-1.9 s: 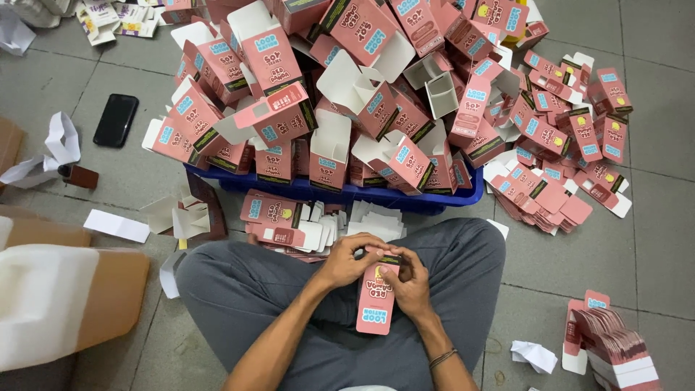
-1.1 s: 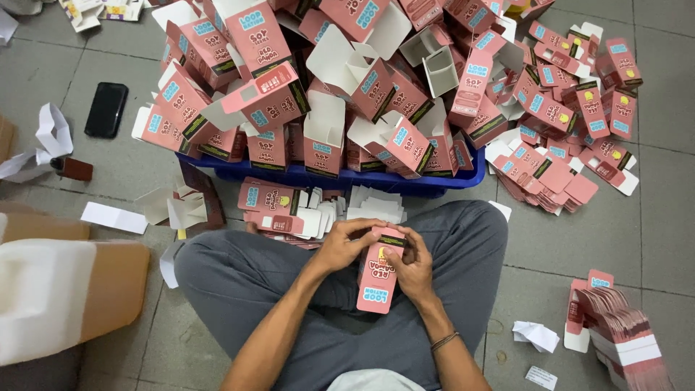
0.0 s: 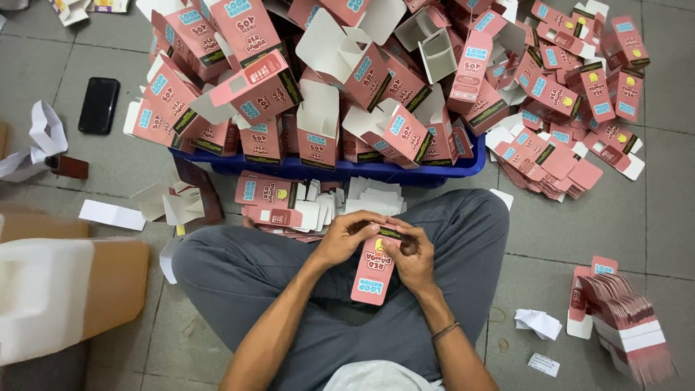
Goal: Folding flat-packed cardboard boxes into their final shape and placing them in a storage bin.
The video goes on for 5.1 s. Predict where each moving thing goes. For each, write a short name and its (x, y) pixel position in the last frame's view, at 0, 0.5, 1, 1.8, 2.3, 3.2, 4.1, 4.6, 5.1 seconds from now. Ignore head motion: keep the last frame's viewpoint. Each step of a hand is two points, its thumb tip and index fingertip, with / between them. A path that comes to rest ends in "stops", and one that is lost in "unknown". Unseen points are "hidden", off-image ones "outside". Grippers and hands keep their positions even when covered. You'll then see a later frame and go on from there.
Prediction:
pink cardboard box: (376, 265) (380, 267) (394, 263) (440, 240) (481, 240) stops
white cardboard insert: hidden hidden hidden (368, 213) (382, 206) (371, 209) (397, 221) (389, 222) (362, 211)
left hand: (378, 229)/(385, 224) (382, 234)/(389, 224) (380, 284)/(398, 227) (396, 257)/(402, 228) (365, 222)/(372, 207) (360, 201)/(358, 202) (387, 235)/(382, 215) (386, 236)/(380, 204) (356, 221)/(351, 188)
right hand: (382, 243)/(395, 229) (386, 243)/(399, 228) (396, 235)/(392, 220) (439, 249)/(446, 259) (490, 238)/(534, 231) (390, 263)/(395, 258) (397, 232)/(424, 204) (388, 237)/(425, 205) (503, 254)/(542, 257)

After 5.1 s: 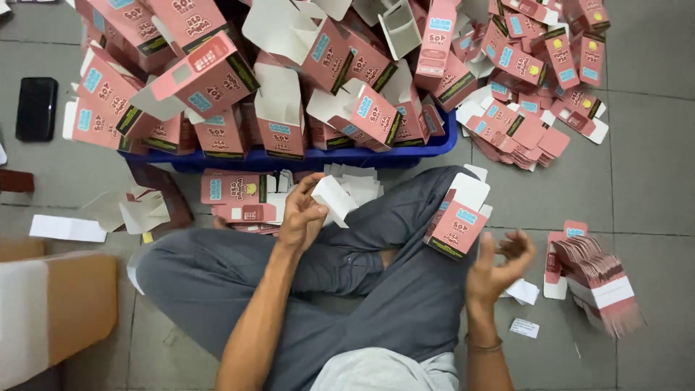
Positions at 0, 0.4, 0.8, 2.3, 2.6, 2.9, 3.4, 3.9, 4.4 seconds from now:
pink cardboard box: (456, 220) (433, 219) (372, 212) (361, 213) (360, 212) (363, 213) (356, 214) (418, 112) outside
white cardboard insert: (335, 200) (339, 199) (317, 198) (360, 212) (361, 212) (362, 209) hidden hidden hidden
left hand: (330, 210)/(322, 176) (331, 211)/(328, 177) (309, 214)/(303, 174) (376, 243)/(370, 215) (373, 244)/(367, 199) (355, 239)/(336, 172) (346, 232)/(332, 178) (400, 146)/(374, 89) outside
right hand: (483, 230)/(521, 230) (415, 238)/(451, 213) (362, 240)/(385, 202) (353, 242)/(371, 208) (352, 242)/(373, 202) (359, 245)/(383, 198) (373, 250)/(388, 201) (404, 210)/(398, 196) (389, 219)/(384, 215)

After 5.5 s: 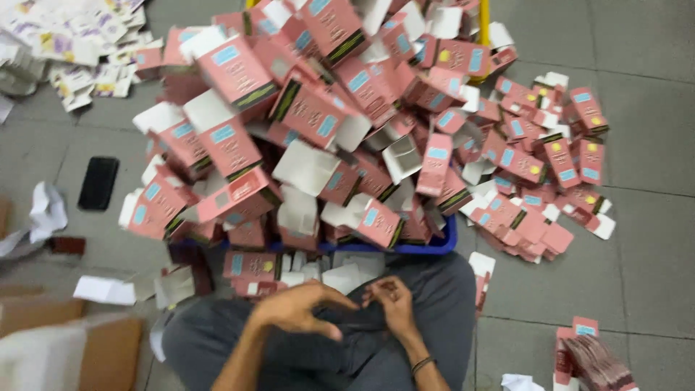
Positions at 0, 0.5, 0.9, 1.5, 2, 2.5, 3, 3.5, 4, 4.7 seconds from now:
pink cardboard box: (255, 274) (249, 258) (251, 262) (314, 284) (326, 275) (343, 300) (346, 317) (337, 320) (328, 321) (331, 327)
left hand: (339, 336)/(355, 312) (279, 274)/(290, 248) (278, 267)/(288, 239) (337, 305)/(324, 258) (346, 289)/(316, 263) (340, 298)/(338, 270) (330, 303)/(332, 293) (324, 299)/(326, 282) (323, 293)/(321, 284) (319, 301)/(328, 289)
right hand: (375, 287)/(377, 285) (375, 288)/(382, 287) (376, 290)/(384, 287) (357, 306)/(371, 283) (330, 311)/(339, 284) (337, 312)/(368, 277) (346, 331)/(362, 291) (339, 324)/(362, 288) (328, 329)/(357, 291) (332, 329)/(355, 287)

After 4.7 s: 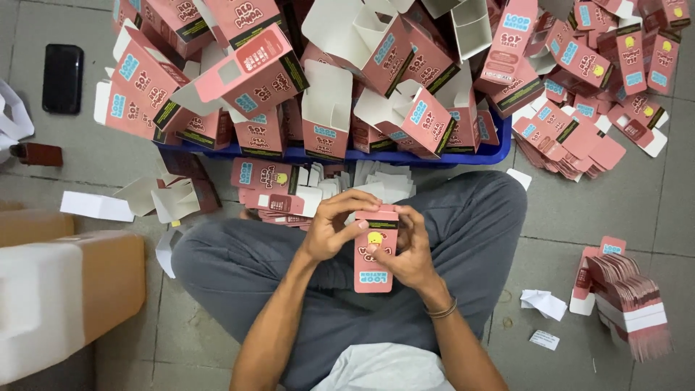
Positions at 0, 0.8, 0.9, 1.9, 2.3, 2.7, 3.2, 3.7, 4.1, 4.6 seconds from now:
pink cardboard box: (376, 250) (384, 248) (391, 246) (479, 234) (486, 228) stops
white cardboard insert: hidden hidden hidden (376, 195) (377, 198) (366, 188) (402, 201) (384, 199) (381, 201) (387, 206)
left hand: (369, 222)/(378, 209) (387, 226)/(392, 202) (389, 232)/(388, 187) (368, 216)/(366, 191) (353, 212)/(358, 195) (356, 193)/(358, 187) (396, 228)/(396, 213) (395, 229)/(384, 202) (386, 225)/(375, 183) (387, 223)/(382, 201)
right hand: (369, 252)/(396, 209) (392, 222)/(405, 203) (399, 218)/(414, 187) (471, 255)/(493, 228) (481, 228)/(573, 234) (357, 232)/(393, 192) (389, 208)/(413, 190) (428, 207)/(404, 191) (395, 220)/(407, 188) (391, 216)/(403, 193)

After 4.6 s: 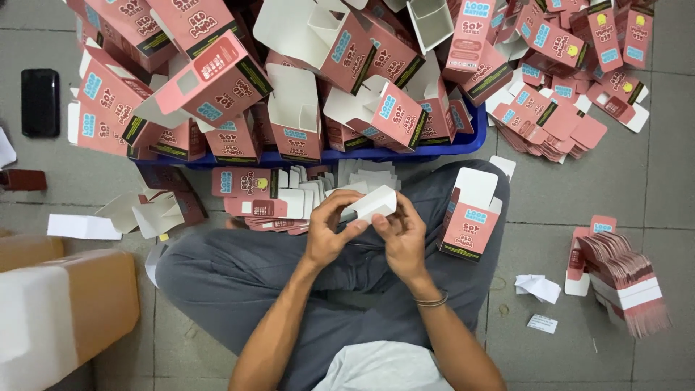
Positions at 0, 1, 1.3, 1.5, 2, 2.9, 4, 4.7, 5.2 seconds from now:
pink cardboard box: (470, 219) (433, 224) (393, 226) (372, 224) (365, 222) (370, 220) (433, 79) outside outside
white cardboard insert: (369, 205) (352, 215) (357, 218) (364, 216) (364, 225) (372, 222) hidden hidden hidden
left hand: (369, 222)/(363, 201) (342, 233)/(325, 192) (372, 249)/(368, 188) (375, 244)/(368, 181) (377, 252)/(357, 203) (384, 256)/(390, 215) (381, 119)/(369, 94) (651, 27)/outside (531, 228)/(542, 183)
right hand: (374, 215)/(385, 190) (406, 246)/(443, 221) (369, 257)/(399, 218) (356, 247)/(386, 210) (357, 242)/(386, 207) (358, 247)/(385, 210) (409, 214)/(417, 186) (412, 210)/(416, 186) (401, 230)/(416, 197)

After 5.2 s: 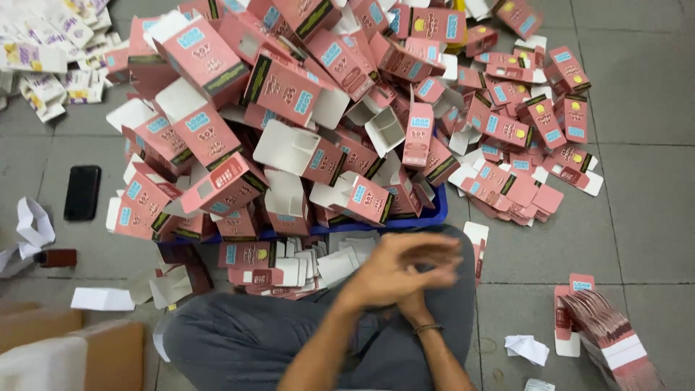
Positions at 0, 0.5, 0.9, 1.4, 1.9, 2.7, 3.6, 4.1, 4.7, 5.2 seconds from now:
pink cardboard box: (251, 265) (245, 266) (245, 266) (259, 268) (362, 260) (362, 258) (346, 294) (330, 294) (323, 297) (332, 304)
left hand: (450, 283)/(458, 244) (283, 281)/(272, 269) (270, 263)/(272, 251) (280, 296)/(278, 242) (369, 285)/(358, 241) (367, 281)/(351, 240) (334, 270)/(322, 245) (329, 267)/(325, 255) (320, 264)/(326, 258) (321, 270)/(329, 263)
right hand: (373, 289)/(387, 258) (380, 270)/(389, 272) (379, 273)/(388, 267) (375, 275)/(385, 266) (364, 290)/(376, 261) (359, 281)/(388, 248) (353, 296)/(363, 253) (340, 300)/(350, 254) (331, 292)/(340, 250) (347, 281)/(351, 259)

